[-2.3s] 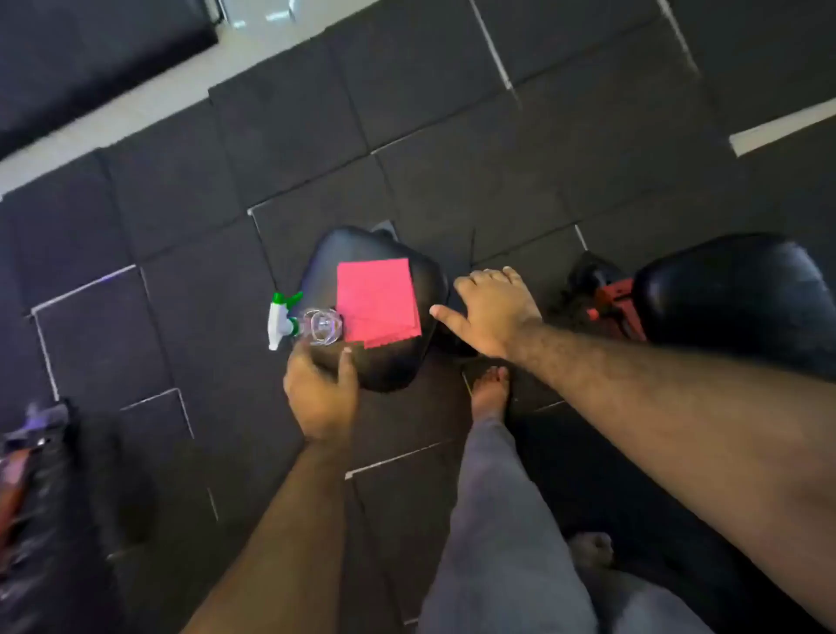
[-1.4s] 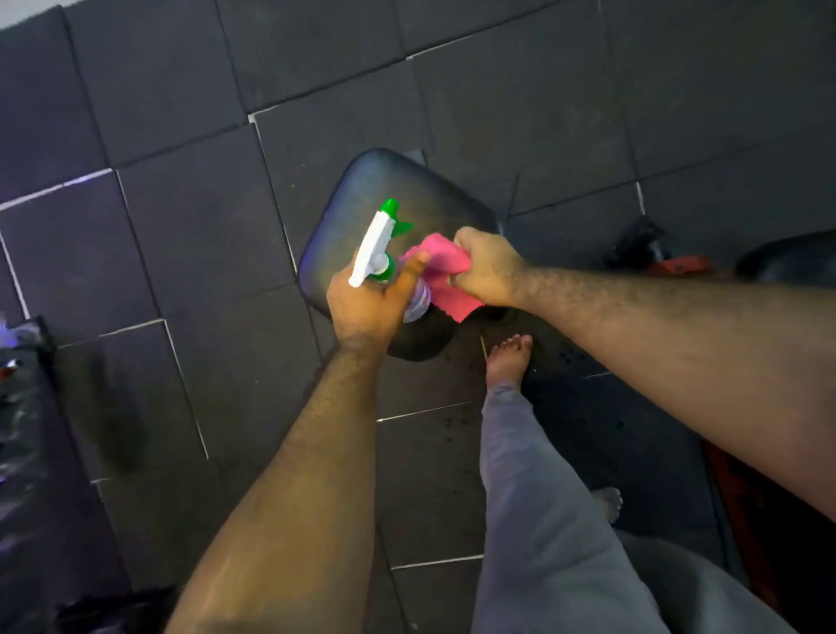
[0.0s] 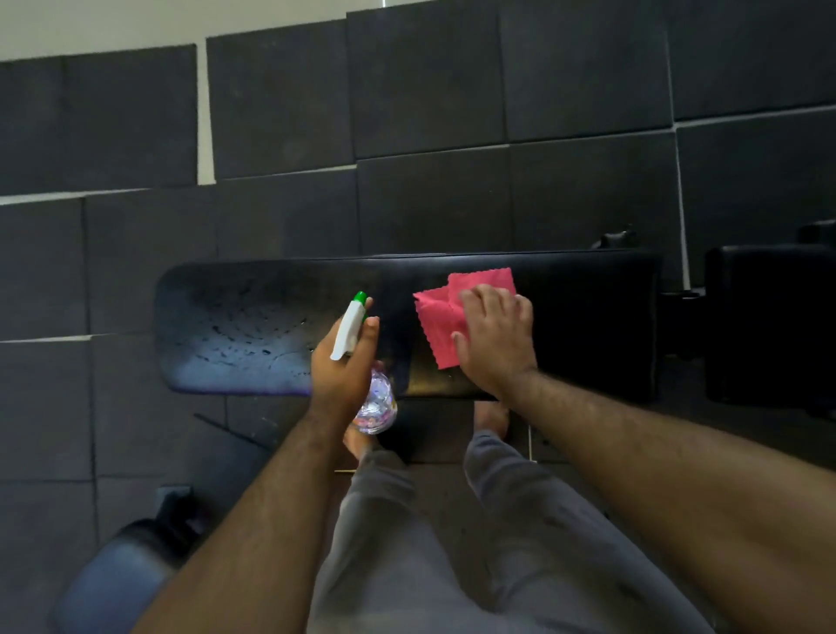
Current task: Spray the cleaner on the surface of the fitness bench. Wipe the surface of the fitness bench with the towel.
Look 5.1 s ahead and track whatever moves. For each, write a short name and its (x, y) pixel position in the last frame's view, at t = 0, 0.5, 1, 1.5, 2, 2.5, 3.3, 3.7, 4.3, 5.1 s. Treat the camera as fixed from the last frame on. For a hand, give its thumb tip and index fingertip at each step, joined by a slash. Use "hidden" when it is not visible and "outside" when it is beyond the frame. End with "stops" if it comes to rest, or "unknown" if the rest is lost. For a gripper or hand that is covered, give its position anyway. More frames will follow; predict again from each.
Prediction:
clear spray bottle with white and green trigger: (366, 379) (236, 441) (200, 441) (182, 392) (259, 473) (272, 364) (333, 360) (349, 379) (473, 315) (481, 306)
pink towel: (460, 314) (462, 318) (462, 318) (462, 318) (462, 318) (462, 318) (462, 318) (460, 322) (540, 405) (296, 410)
left hand: (372, 316)/(370, 298) (222, 362)/(228, 373) (175, 357)/(203, 379) (176, 306)/(190, 335) (263, 384)/(265, 410) (291, 283)/(282, 313) (381, 289)/(359, 324) (393, 317)/(383, 335) (505, 300)/(490, 262) (275, 428)/(287, 404)
right hand: (455, 340)/(469, 295) (275, 378)/(265, 325) (259, 381)/(246, 329) (259, 378)/(248, 331) (322, 397)/(310, 348) (346, 390)/(335, 341) (476, 312)/(511, 281) (497, 331)/(497, 323) (549, 398)/(558, 387) (290, 379)/(306, 362)

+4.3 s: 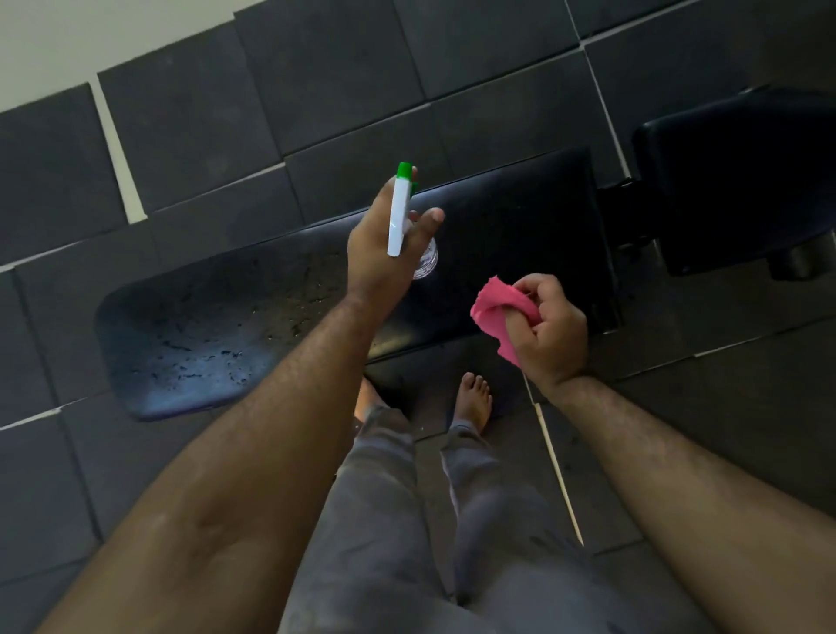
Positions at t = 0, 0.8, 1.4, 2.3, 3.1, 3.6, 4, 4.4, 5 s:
pink towel: (503, 314) (264, 393) (165, 373) (137, 322) (207, 338) (257, 282) (225, 307) (327, 332) (351, 304)
left hand: (435, 212)/(412, 181) (243, 413)/(254, 389) (199, 425)/(182, 398) (169, 298)/(131, 282) (245, 356)/(238, 310) (293, 287)/(288, 250) (247, 303)/(225, 268) (357, 364)/(367, 321) (387, 329)/(392, 287)
right hand: (509, 303)/(515, 292) (245, 359)/(260, 340) (202, 358)/(195, 333) (239, 321)/(231, 281) (227, 316)/(268, 269) (320, 338)/(356, 293) (327, 341)/(362, 295) (365, 347)/(404, 306) (389, 349)/(429, 311)

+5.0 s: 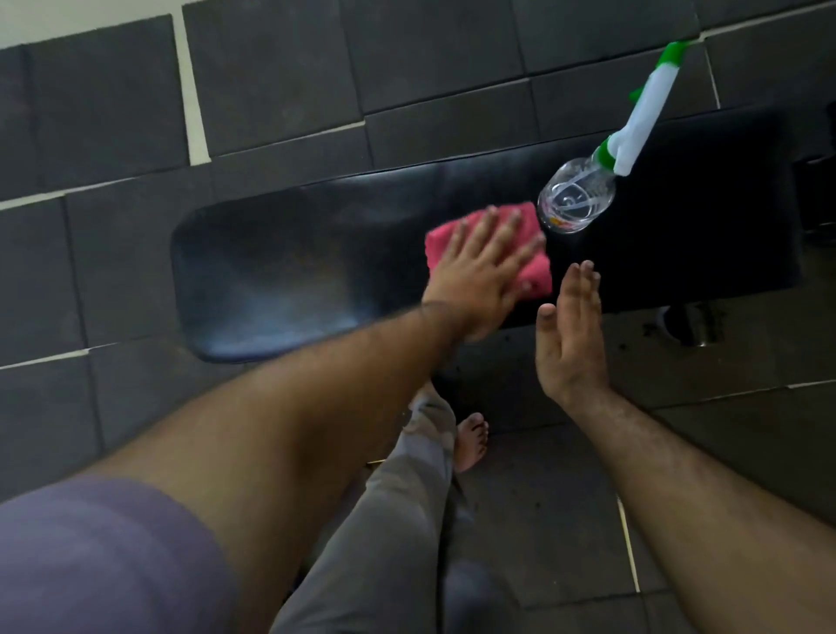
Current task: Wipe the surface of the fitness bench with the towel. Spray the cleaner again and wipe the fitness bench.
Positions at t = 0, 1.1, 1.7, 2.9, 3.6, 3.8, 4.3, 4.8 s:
clear spray bottle with white and green trigger: (594, 175) (604, 190) (609, 405) (777, 310) (706, 330) (686, 283) (639, 237) (413, 169)
pink towel: (489, 251) (466, 256) stops
left hand: (527, 286)/(536, 239) (527, 222)/(523, 172) (577, 249)/(558, 186) (574, 251)/(558, 185) (572, 252)/(554, 186) (577, 260)/(555, 187) (608, 228)/(580, 200) (456, 229)/(412, 193)
right hand: (548, 303)/(576, 272) (597, 171)/(638, 106) (594, 348)/(590, 320) (770, 253)/(757, 234) (663, 274)/(666, 262) (647, 223)/(654, 205) (655, 187)/(666, 164) (498, 197)/(517, 193)

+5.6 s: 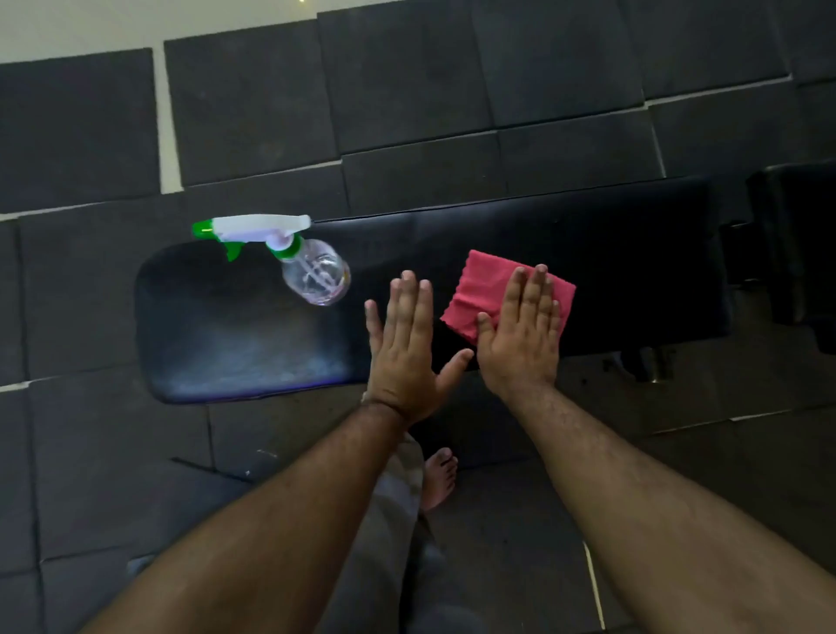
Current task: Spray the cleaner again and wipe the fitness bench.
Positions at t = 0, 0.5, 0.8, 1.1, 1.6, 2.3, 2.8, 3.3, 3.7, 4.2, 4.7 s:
pink towel: (507, 301) (557, 294) (651, 283) (648, 283) (678, 224) (663, 209) (646, 251) (546, 301) (529, 238) (507, 274) (515, 288)
left hand: (464, 347)/(414, 281) (489, 284)/(461, 229) (486, 283)/(460, 227) (487, 283)/(461, 227) (485, 285)/(460, 229) (483, 287)/(459, 229) (481, 286)/(459, 229) (492, 290)/(461, 231) (486, 287)/(451, 223) (321, 299)/(280, 322) (322, 238)/(257, 202)
right hand: (483, 315)/(527, 274) (523, 304)/(569, 273) (641, 280)/(686, 259) (626, 288)/(674, 273) (697, 207)/(731, 197) (654, 190)/(694, 184) (638, 243)/(676, 224) (531, 310)/(549, 268) (510, 230)/(534, 196) (458, 320)/(468, 287) (458, 310)/(473, 281)

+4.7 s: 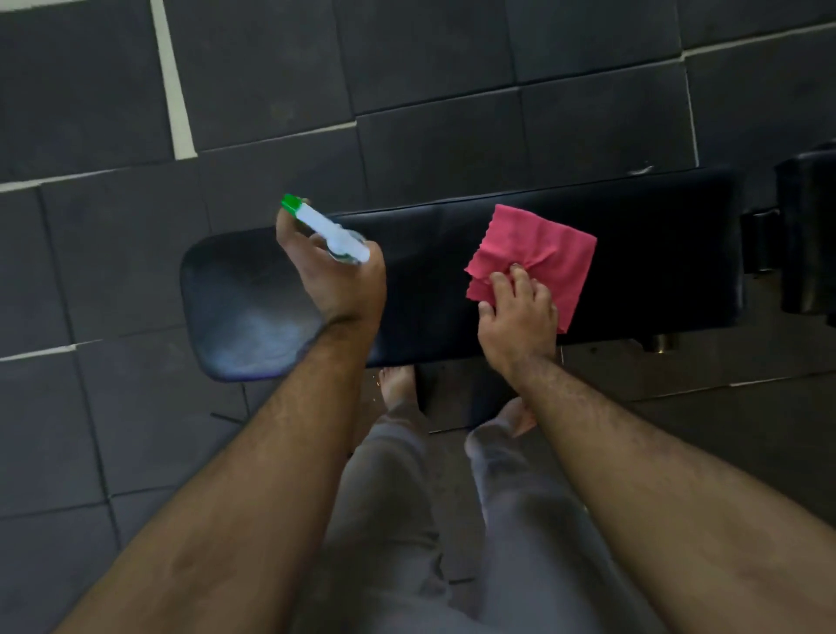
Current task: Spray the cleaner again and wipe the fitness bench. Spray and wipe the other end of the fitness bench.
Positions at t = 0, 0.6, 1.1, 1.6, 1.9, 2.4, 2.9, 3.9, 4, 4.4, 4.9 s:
clear spray bottle with white and green trigger: (342, 254) (706, 244) (782, 224) outside outside outside (803, 245) (583, 188) (500, 208) (396, 269) (390, 272)
pink towel: (533, 265) (533, 265) (533, 265) (533, 265) (533, 265) (533, 265) (533, 265) (533, 265) (533, 265) (515, 275) (525, 292)
left hand: (359, 246)/(298, 213) (824, 199)/(794, 198) outside outside outside outside outside (620, 127)/(593, 111) (520, 149)/(485, 147) (396, 244)/(376, 206) (477, 338)/(428, 349)
right hand: (482, 304)/(496, 275) (786, 268)/(815, 249) outside (834, 292)/outside (827, 304)/outside outside outside (590, 270)/(602, 233) (545, 275)/(558, 233) (522, 242)/(548, 223) (530, 291)/(537, 268)

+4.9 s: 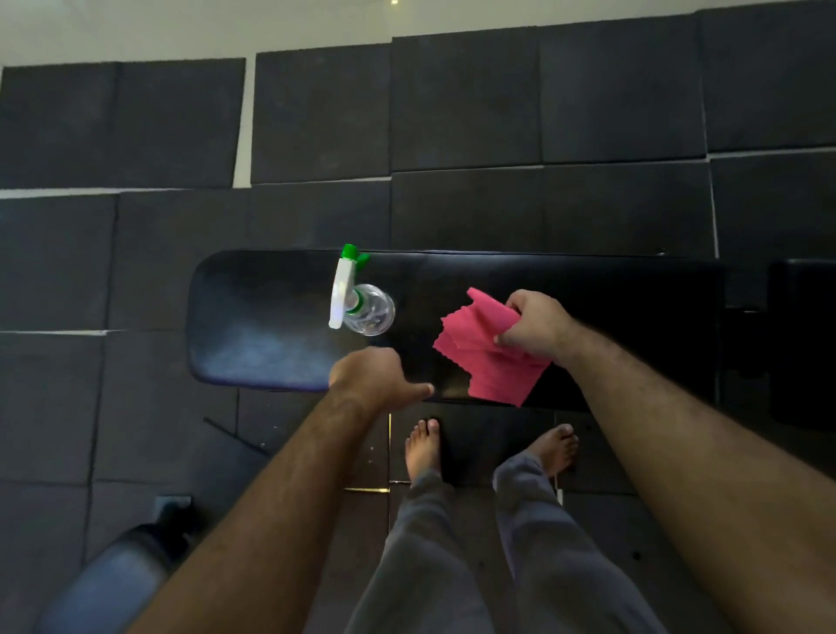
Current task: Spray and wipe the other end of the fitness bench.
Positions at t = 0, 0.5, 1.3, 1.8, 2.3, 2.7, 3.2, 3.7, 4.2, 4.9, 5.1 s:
pink towel: (494, 348) (749, 352) outside outside outside outside outside outside outside outside (829, 342)
left hand: (434, 382)/(385, 384) (711, 328)/(686, 319) (806, 347)/outside (803, 347)/(830, 298) (800, 355)/(822, 299) (818, 348)/(825, 299) (794, 308)/(806, 273) (804, 314)/(801, 265) (805, 312)/(803, 266) (798, 311)/(804, 266) (816, 300)/(805, 263)
right hand: (494, 346)/(505, 326) (792, 338)/(790, 341) outside outside outside outside outside outside outside outside outside

